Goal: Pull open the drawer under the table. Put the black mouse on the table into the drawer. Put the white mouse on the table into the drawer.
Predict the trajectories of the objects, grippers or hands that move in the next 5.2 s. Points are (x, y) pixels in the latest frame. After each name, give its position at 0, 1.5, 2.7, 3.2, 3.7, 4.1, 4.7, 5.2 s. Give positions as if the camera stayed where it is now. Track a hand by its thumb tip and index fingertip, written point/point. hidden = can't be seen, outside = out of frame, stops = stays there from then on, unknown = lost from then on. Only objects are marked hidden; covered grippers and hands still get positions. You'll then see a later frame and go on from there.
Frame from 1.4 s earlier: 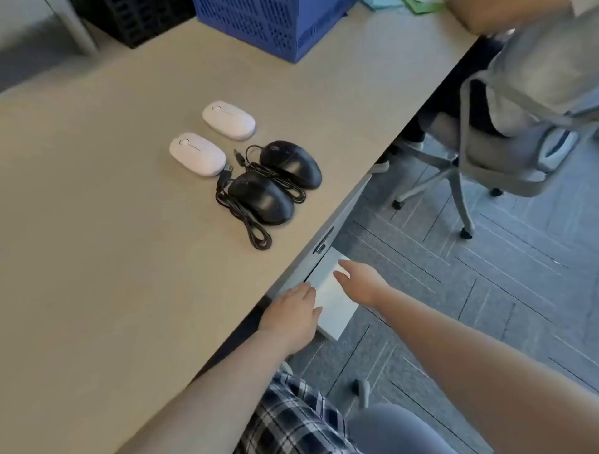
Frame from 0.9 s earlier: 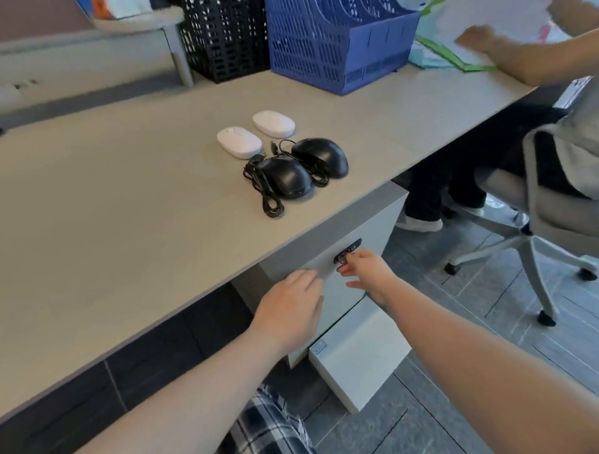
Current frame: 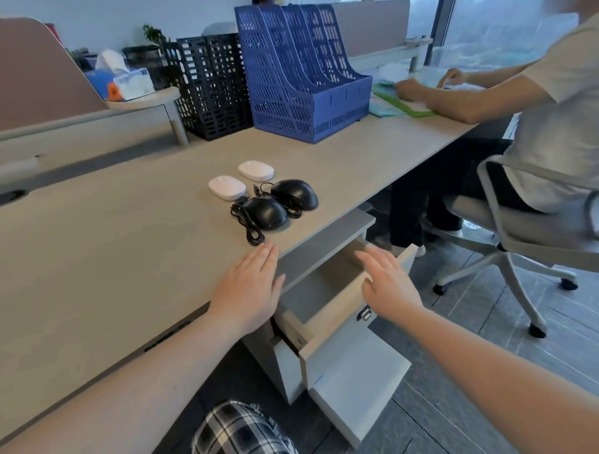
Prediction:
wooden drawer with lock: (342, 304) (369, 336) stops
black wired mouse: (264, 212) (264, 213) (298, 220) (340, 294) (321, 297) (330, 307) (319, 298) (319, 298)
black wired mouse: (295, 195) (295, 195) (341, 214) (384, 274) (348, 282) stops
left hand: (283, 272)/(277, 239) (266, 232)/(257, 219) (290, 227)/(303, 219) (352, 309)/(361, 293) (331, 317)/(339, 297) (347, 329)/(326, 285) (279, 208)/(274, 212) (255, 192)/(219, 169)
right hand: (371, 277)/(359, 257) (356, 256)/(359, 267) (339, 222)/(339, 198) (384, 281)/(383, 260) (349, 291)/(349, 269) (347, 293)/(347, 270) (296, 188)/(294, 189) (251, 179)/(258, 164)

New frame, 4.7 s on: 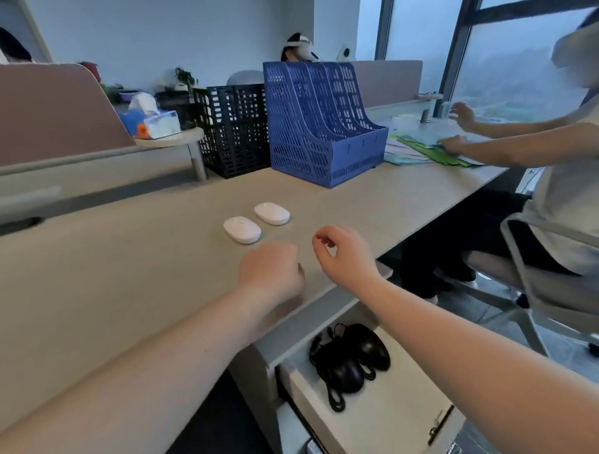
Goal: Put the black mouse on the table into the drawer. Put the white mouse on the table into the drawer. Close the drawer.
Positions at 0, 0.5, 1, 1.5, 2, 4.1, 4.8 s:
wooden drawer with lock: (379, 398) (379, 398) (379, 398) (379, 398) (379, 398) (362, 380) (330, 346)
white wireless mouse: (242, 229) (246, 230) (252, 234) (334, 286) (390, 393) (341, 380) hidden
white wireless mouse: (272, 213) (270, 212) (274, 218) (356, 277) (409, 365) (364, 362) hidden
left hand: (297, 260)/(291, 265) (270, 237)/(236, 211) (272, 240)/(241, 218) (360, 303)/(316, 273) (410, 412)/(376, 354) (313, 274)/(296, 252) (299, 261)/(288, 239)
right hand: (315, 240)/(313, 240) (267, 223)/(276, 208) (268, 223)/(282, 204) (355, 294)/(367, 276) (415, 386)/(424, 380) (405, 334)/(392, 349) (350, 325)/(356, 306)

